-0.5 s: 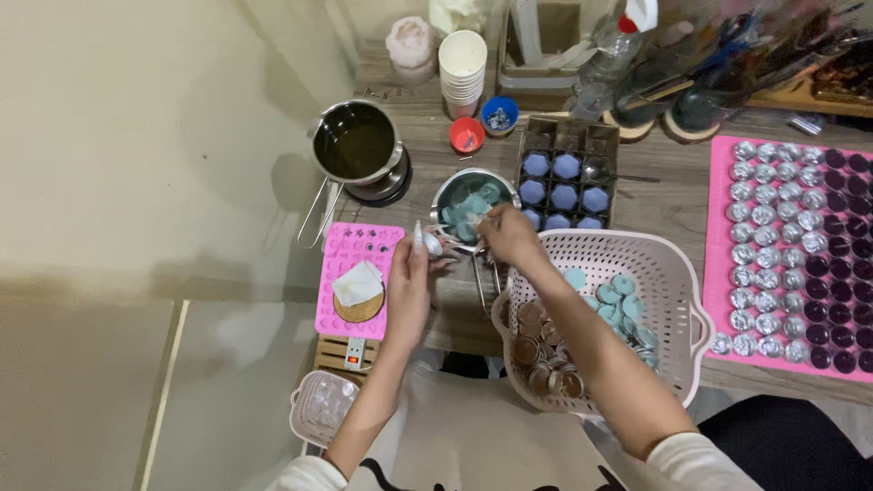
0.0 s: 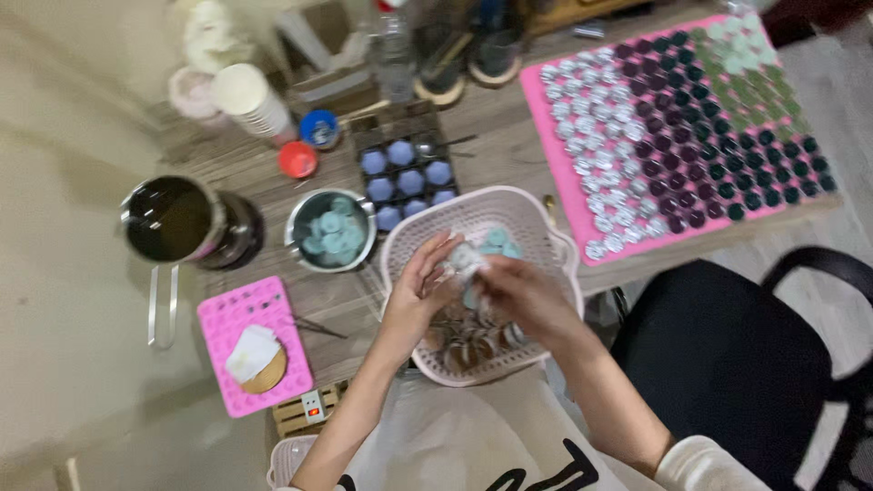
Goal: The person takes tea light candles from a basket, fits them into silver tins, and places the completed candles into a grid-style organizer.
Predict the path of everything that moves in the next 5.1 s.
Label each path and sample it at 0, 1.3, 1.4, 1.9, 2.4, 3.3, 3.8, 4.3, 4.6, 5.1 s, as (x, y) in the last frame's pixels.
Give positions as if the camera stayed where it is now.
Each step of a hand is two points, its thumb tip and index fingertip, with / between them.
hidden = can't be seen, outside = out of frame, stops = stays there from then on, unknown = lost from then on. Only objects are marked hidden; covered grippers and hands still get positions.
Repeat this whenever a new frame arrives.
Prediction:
empty silver tea light tin: (464, 259) (581, 231) stops
teal tea light candle: hidden hidden hidden hidden hidden hidden (486, 269) (507, 252) (493, 253) (442, 270)
left hand: (459, 285)/(447, 232) (586, 220)/(572, 208) (584, 226)/(569, 210) (582, 226)/(571, 217) (593, 206)/(589, 197) (492, 272)/(469, 242) (500, 280)/(480, 273) (506, 270)/(499, 247) (467, 260)/(476, 241) (422, 261)/(446, 254)
right hand: (487, 266)/(471, 270) (614, 265)/(595, 265) (617, 266)/(597, 265) (606, 269)/(592, 267) (609, 268)/(597, 264) (551, 232)/(566, 216) (588, 232)/(588, 219) (531, 254)/(526, 229) (503, 240)/(493, 237) (449, 255)/(442, 249)

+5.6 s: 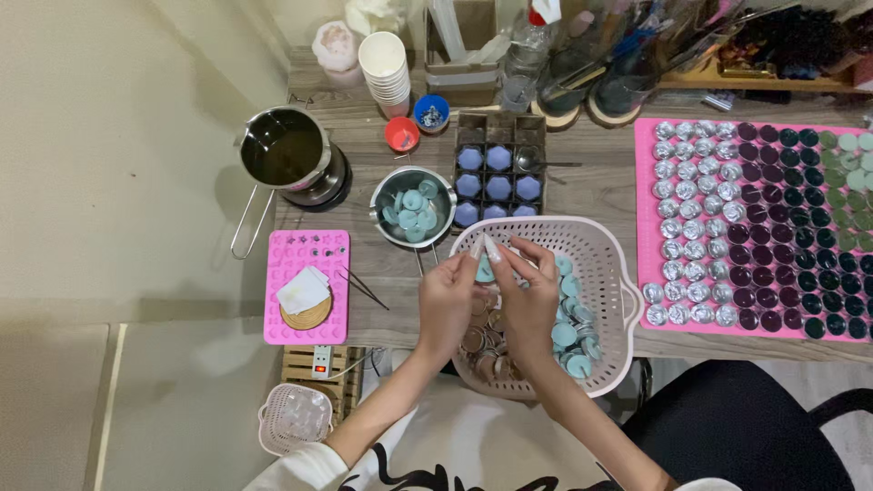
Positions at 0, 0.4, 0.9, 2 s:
teal tea light candle: (484, 269) (470, 259) (465, 255) (440, 256)
left hand: (473, 255)/(492, 259) (456, 243)/(474, 234) (454, 237)/(466, 229) (420, 243)/(441, 257)
right hand: (494, 262)/(497, 246) (480, 259)/(484, 230) (476, 254)/(480, 244) (451, 250)/(445, 263)

